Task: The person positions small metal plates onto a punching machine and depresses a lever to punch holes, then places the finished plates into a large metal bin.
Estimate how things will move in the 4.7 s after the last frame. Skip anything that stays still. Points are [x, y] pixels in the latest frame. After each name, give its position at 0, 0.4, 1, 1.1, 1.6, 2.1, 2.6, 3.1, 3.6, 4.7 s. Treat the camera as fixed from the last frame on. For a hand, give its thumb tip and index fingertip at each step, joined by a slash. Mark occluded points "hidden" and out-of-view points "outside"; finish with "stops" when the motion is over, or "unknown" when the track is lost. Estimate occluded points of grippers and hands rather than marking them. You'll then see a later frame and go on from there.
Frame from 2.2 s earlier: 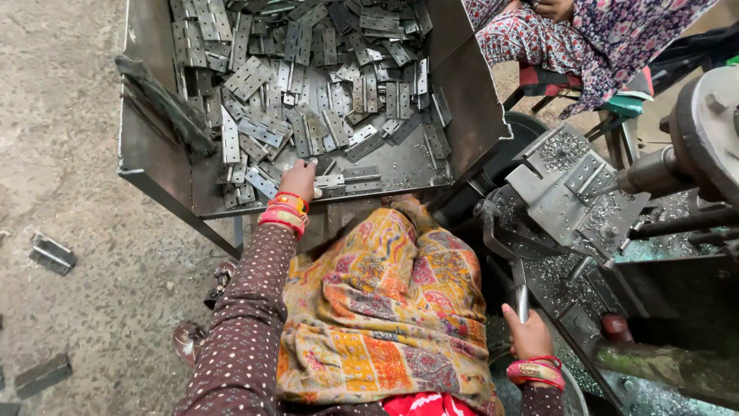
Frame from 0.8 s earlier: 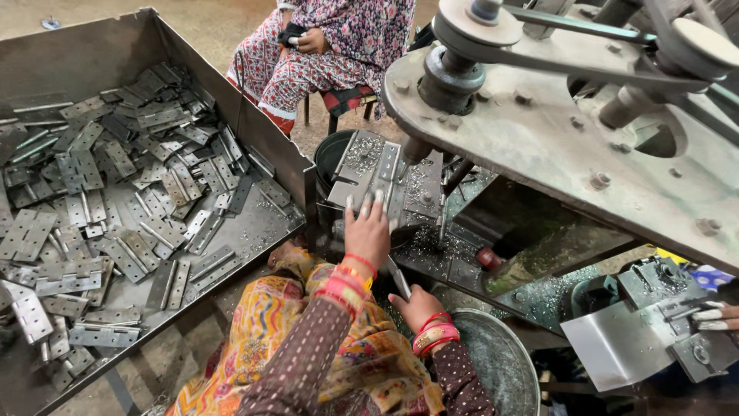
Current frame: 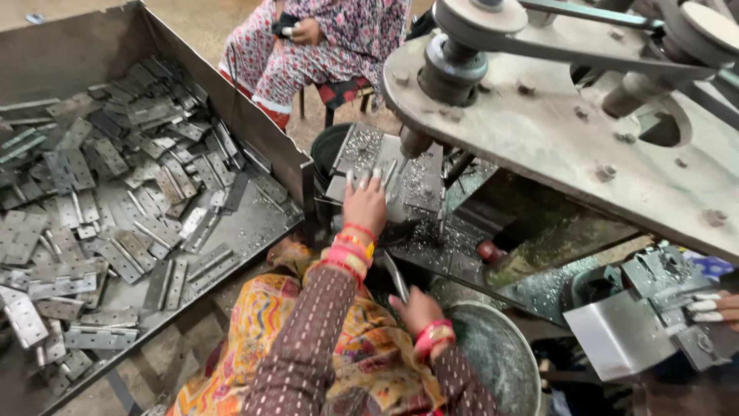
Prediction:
steel lever handle: [396, 278] [389, 293] [388, 293] [392, 285] [387, 291] [394, 276] [392, 279] [390, 280] [388, 282] [385, 288]
metal hinge plate: [387, 184] [388, 176] [386, 168] [387, 163] [386, 152] [390, 221] [387, 193] [379, 183] [378, 185] [386, 172]
left hand: [378, 197]/[379, 188] [377, 195]/[379, 183] [375, 191]/[378, 184] [375, 188]/[378, 183] [381, 181]/[383, 174] [382, 234]/[383, 225] [384, 209]/[377, 195] [377, 201]/[373, 189] [377, 201]/[373, 193] [376, 192]/[376, 181]
right hand: [393, 304]/[408, 306] [382, 308]/[394, 307] [381, 310]/[393, 309] [385, 305]/[400, 307] [383, 306]/[394, 307] [387, 295]/[406, 296] [385, 296]/[403, 298] [384, 299]/[399, 302] [381, 302]/[398, 304] [380, 307]/[393, 308]

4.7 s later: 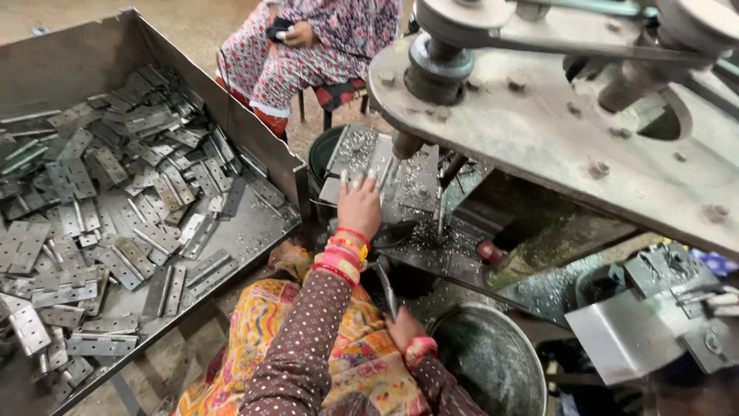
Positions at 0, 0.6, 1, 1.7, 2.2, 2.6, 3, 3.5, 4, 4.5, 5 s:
steel lever handle: [388, 292] [392, 291] [391, 294] [390, 289] [388, 295] [405, 294] [410, 295] [408, 290] [401, 293] [398, 286] [397, 281]
metal hinge plate: [386, 177] [388, 168] [383, 159] [381, 153] [387, 153] [387, 164] stops
metal hinge plate: [165, 291] [165, 291] [165, 291] [165, 291] [165, 291] [165, 291] [169, 290] [209, 230] [304, 175] [359, 198] [379, 196]
left hand: [376, 197]/[377, 187] [379, 192]/[378, 182] [378, 192]/[378, 180] [380, 187]/[379, 181] [383, 189]/[384, 184] [305, 248]/[302, 230] [150, 297]/[139, 287] [214, 233]/[195, 219] [294, 175]/[283, 167] [346, 201]/[338, 189] [378, 215]/[376, 202]
right hand: [384, 312]/[397, 313] [386, 310]/[401, 311] [386, 312]/[398, 314] [385, 309]/[399, 310] [384, 309]/[398, 308] [398, 310]/[416, 318] [400, 310]/[416, 318] [400, 307]/[417, 313] [394, 309]/[410, 310] [391, 307]/[408, 306] [389, 302]/[412, 302]

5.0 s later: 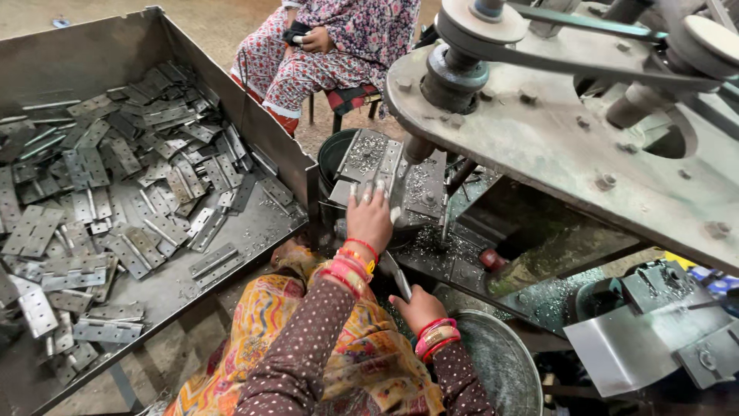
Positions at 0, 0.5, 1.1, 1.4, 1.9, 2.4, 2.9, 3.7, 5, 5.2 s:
steel lever handle: [400, 278] [393, 293] [388, 292] [395, 290] [390, 292] [393, 291] [389, 297] [390, 293] [400, 276] [401, 274]
metal hinge plate: [394, 158] [396, 147] [394, 145] [397, 145] [395, 142] hidden hidden hidden hidden hidden
metal hinge plate: [386, 194] [390, 181] [387, 181] [391, 178] [393, 173] [390, 156] [394, 163] [393, 157] [390, 192] [388, 186]
left hand: [385, 212]/[383, 200] [385, 198]/[384, 190] [384, 202]/[380, 192] [382, 201]/[382, 190] [385, 195]/[385, 184] [386, 191]/[387, 185] [384, 191]/[386, 185] [387, 184]/[389, 181] [387, 214]/[384, 195] [388, 202]/[384, 190]
right hand: [391, 298]/[413, 299] [388, 309]/[400, 310] [383, 310]/[398, 309] [389, 309]/[404, 310] [385, 311]/[397, 310] [387, 311]/[398, 313] [383, 314]/[396, 313] [387, 313]/[400, 315] [390, 295]/[412, 297] [392, 293]/[413, 296]

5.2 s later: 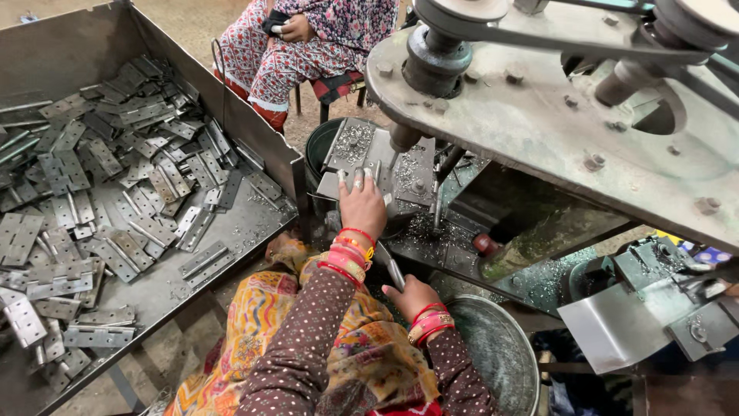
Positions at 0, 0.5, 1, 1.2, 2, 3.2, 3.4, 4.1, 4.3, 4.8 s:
steel lever handle: [394, 269] [390, 281] [391, 270] [386, 285] [387, 286] [392, 285] [408, 290] [417, 285] [415, 286] [404, 280]
metal hinge plate: [376, 180] [382, 177] [378, 175] [380, 175] [383, 152] [389, 147] [388, 156] stops
metal hinge plate: [60, 282] [60, 282] [60, 282] [60, 282] [60, 282] [60, 282] [37, 291] outside outside [71, 269]
left hand: [377, 196]/[372, 184] [374, 193]/[374, 180] [378, 193]/[372, 183] [379, 191]/[373, 181] [379, 188]/[376, 181] [389, 180]/[387, 176] [378, 213]/[376, 209] [61, 294]/[13, 290] [50, 309]/[17, 297] [143, 267]/[157, 251]
right hand: [385, 289]/[406, 291] [385, 299]/[399, 303] [384, 290]/[401, 292] [384, 302]/[398, 302] [382, 304]/[394, 302] [386, 304]/[398, 302] [398, 304]/[406, 305] [402, 296]/[419, 301] [400, 298]/[414, 305] [396, 296]/[412, 302]

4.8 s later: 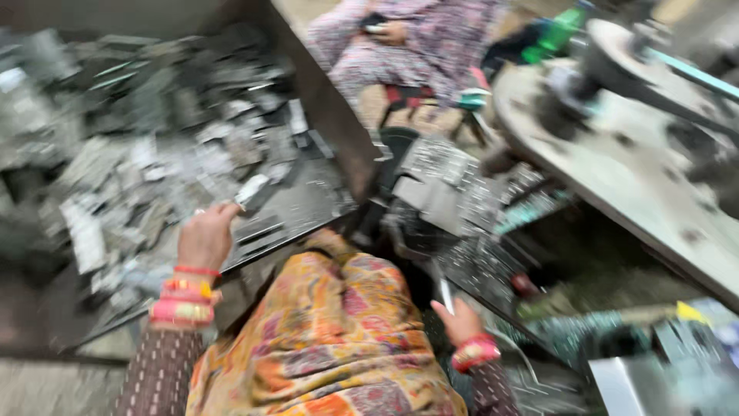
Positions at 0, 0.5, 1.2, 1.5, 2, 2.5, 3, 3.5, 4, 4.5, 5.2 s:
steel lever handle: [445, 290] [438, 288] [436, 287] [436, 287] [437, 285] [418, 297] [422, 293] [428, 285] [432, 288] [428, 290] [435, 287]
metal hinge plate: [458, 169] [458, 169] [458, 169] [458, 169] [458, 169] [450, 157] [454, 153] [453, 148] hidden hidden hidden
metal hinge plate: [219, 208] [457, 205] [474, 186] [449, 192] [457, 199] [454, 190] [458, 185] [459, 174] [460, 169] [460, 166] [469, 190]
left hand: [226, 221]/[240, 209] [419, 238]/[433, 225] [436, 223]/[444, 211] [434, 216]/[421, 195] [439, 215]/[436, 201] [440, 204]/[438, 194] [443, 202]/[442, 193] [444, 194]/[444, 187] [440, 197]/[441, 195] [441, 197]/[441, 194] [463, 209]/[465, 200]
right hand: [435, 303]/[447, 313] [431, 300]/[444, 310] [429, 302]/[443, 310] [428, 301]/[443, 307] [429, 300]/[445, 307] [413, 311]/[423, 315] [417, 313]/[429, 319] [422, 307]/[433, 313] [424, 310]/[436, 317] [422, 309]/[433, 316] [427, 302]/[440, 311]

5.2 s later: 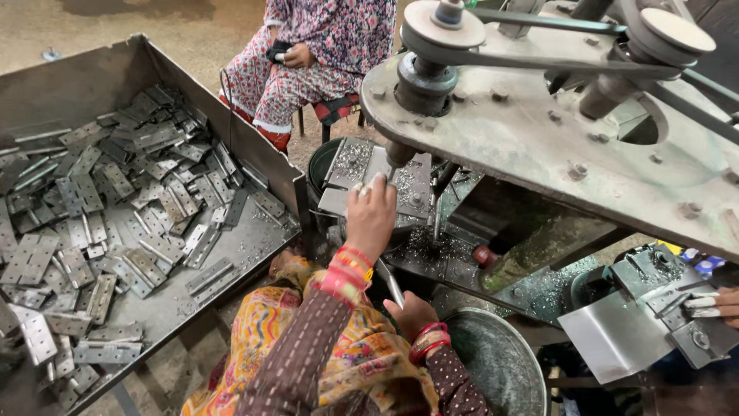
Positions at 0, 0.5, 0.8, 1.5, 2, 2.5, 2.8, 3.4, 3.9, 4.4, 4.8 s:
steel lever handle: [391, 284] [389, 283] [390, 287] [388, 286] [395, 285] [388, 288] [382, 295] [386, 298] [419, 289] stops
metal hinge plate: [381, 185] [377, 200] [376, 191] [378, 185] [384, 188] [379, 179] [377, 165] [379, 165] [404, 168] stops
metal hinge plate: [135, 269] [135, 269] [135, 269] [135, 269] [135, 269] [135, 269] [135, 269] [135, 269] [135, 269] [116, 271] [113, 269]
left hand: [386, 204]/[385, 195] [371, 220]/[370, 203] [376, 205]/[369, 194] [378, 198]/[369, 189] [376, 203]/[375, 196] [371, 197]/[370, 189] [371, 193]/[370, 185] [374, 190]/[374, 186] [255, 267]/[252, 251] [150, 282]/[141, 276] [155, 267]/[118, 274]
right hand: [386, 302]/[402, 307] [383, 303]/[402, 306] [385, 303]/[401, 307] [384, 305]/[398, 309] [388, 305]/[404, 309] [384, 308]/[399, 310] [377, 310]/[390, 314] [382, 317]/[395, 315] [409, 303]/[427, 312] [408, 310]/[423, 315] [406, 308]/[422, 316]

